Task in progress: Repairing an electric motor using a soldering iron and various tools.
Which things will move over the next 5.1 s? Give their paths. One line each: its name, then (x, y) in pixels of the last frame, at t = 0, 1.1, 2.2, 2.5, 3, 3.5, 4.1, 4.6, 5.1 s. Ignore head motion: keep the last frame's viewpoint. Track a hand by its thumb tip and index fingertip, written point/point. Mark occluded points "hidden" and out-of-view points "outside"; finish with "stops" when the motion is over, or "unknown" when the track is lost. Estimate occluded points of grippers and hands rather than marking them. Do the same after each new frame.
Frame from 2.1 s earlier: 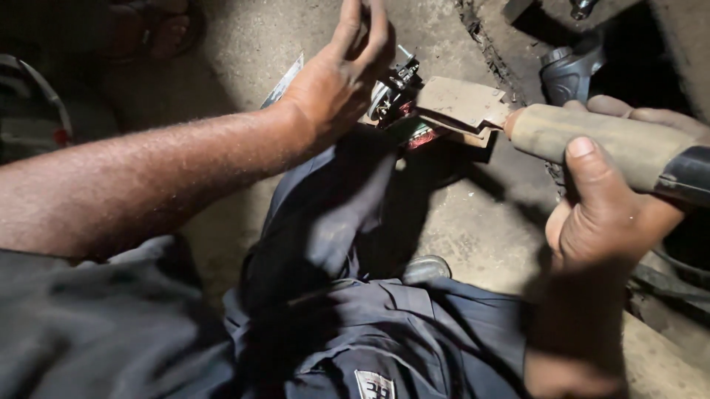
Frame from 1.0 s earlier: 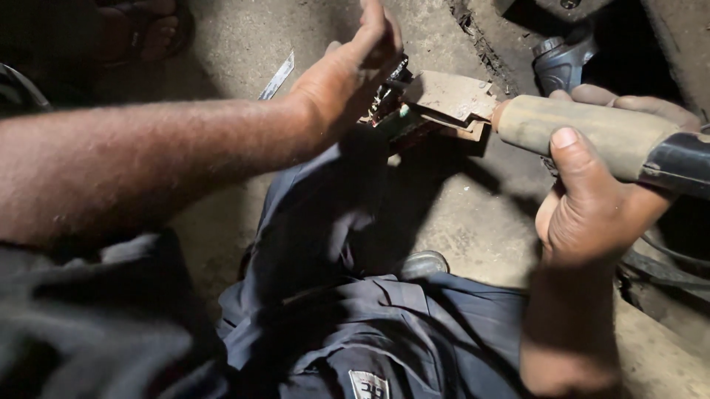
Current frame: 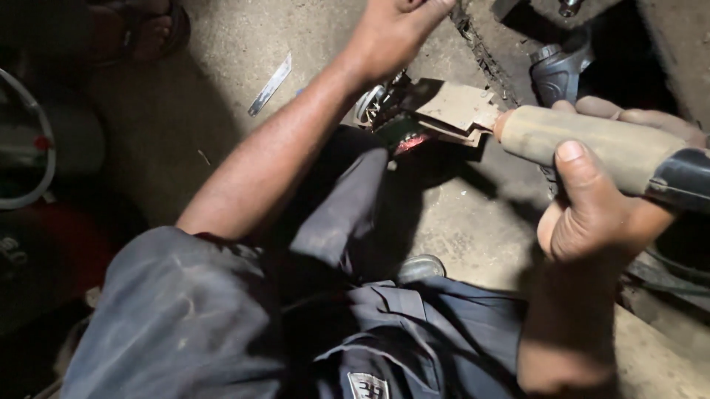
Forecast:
large soldering iron with beige handle: (549, 133) (530, 153) (517, 153) (522, 149) (512, 150) (515, 150) (509, 153) (511, 158) (528, 151)
red-handled pliers: hidden (415, 52) (315, 95) (332, 79) (356, 57) (378, 36) (397, 58) (404, 51) hidden
left hand: outside/(446, 3) outside/(458, 21) (315, 76)/(319, 48) (355, 84)/(356, 57) (391, 33)/outside (407, 19)/(412, 6) outside/(424, 30) outside/(444, 16) unknown
right hand: (570, 156)/(634, 128) (563, 176)/(613, 144) (572, 182)/(594, 141) (576, 180)/(602, 139) (557, 180)/(608, 147) (552, 186)/(611, 147) (552, 183)/(607, 143) (561, 185)/(600, 143) (575, 180)/(618, 141)

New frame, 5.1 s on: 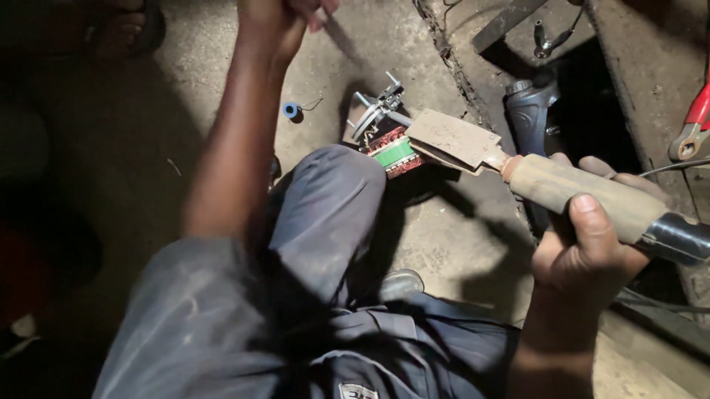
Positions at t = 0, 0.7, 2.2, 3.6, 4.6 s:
large soldering iron with beige handle: (541, 180) (556, 165) (563, 140) (510, 79) (516, 80)
motor stator with green band and rectifier: (388, 139) (388, 139) (390, 141) (403, 131) (398, 134)
right hand: (588, 209)/(621, 177) (605, 191)/(653, 171) (634, 174)/(676, 121) (577, 77)/(617, 19) (609, 77)/(613, 37)

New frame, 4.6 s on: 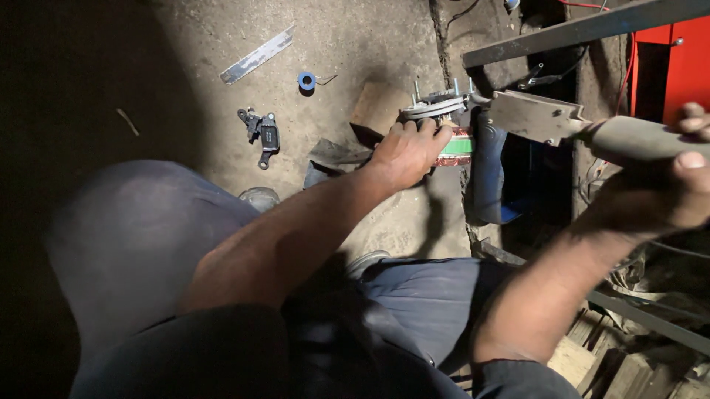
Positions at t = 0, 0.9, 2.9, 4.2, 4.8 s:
large soldering iron with beige handle: (610, 137) (615, 90) (634, 54) (709, 29) (687, 33)
motor stator with green band and rectifier: (444, 135) (445, 123) hidden (470, 74) (463, 75)
left hand: (425, 155)/(442, 127) (431, 141)/(442, 120) unknown
right hand: (694, 164)/(696, 138) (709, 76)/(706, 73) (620, 51)/(669, 22) outside outside

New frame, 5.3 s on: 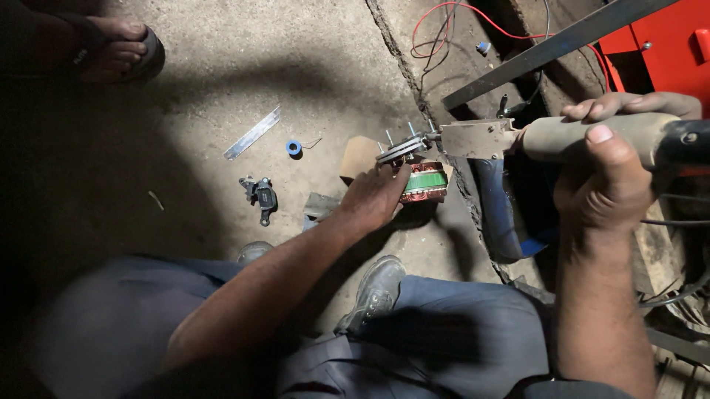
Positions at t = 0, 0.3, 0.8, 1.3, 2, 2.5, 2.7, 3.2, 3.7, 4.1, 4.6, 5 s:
large soldering iron with beige handle: (551, 139) (550, 135) (545, 140) (546, 149) (535, 145) (531, 144) (528, 143) (526, 146) (532, 130) (533, 131) (538, 136) (548, 136)
motor stator with green band and rectifier: (417, 171) (417, 171) (420, 175) (418, 174) (407, 178) (404, 179) (402, 178) (400, 182) (402, 171) stops
left hand: (395, 193)/(403, 166) (396, 195)/(403, 168) (400, 212)/(402, 177) (388, 210)/(397, 177) (391, 213)/(398, 176) (389, 212)/(395, 179) (391, 214)/(395, 178) (401, 205)/(388, 175) (312, 166)/(282, 165) (296, 145)/(291, 132) (361, 115)/(358, 111) (408, 140)/(404, 135)
right hand: (597, 140)/(638, 118) (589, 139)/(635, 117) (572, 135)/(612, 122) (586, 152)/(622, 134) (585, 144)/(619, 115) (582, 143)/(618, 115) (581, 143)/(614, 113) (582, 146)/(589, 122) (608, 124)/(596, 107) (599, 133)/(594, 114) (608, 134)/(609, 112) (643, 130)/(652, 109)

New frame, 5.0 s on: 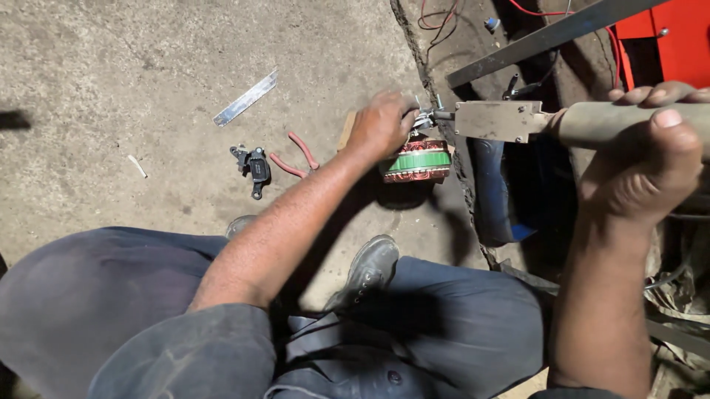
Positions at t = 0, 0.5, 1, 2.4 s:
right hand: (695, 127)/(708, 104) (663, 122)/(686, 101) (665, 120)/(687, 100) (680, 120)/(669, 119)

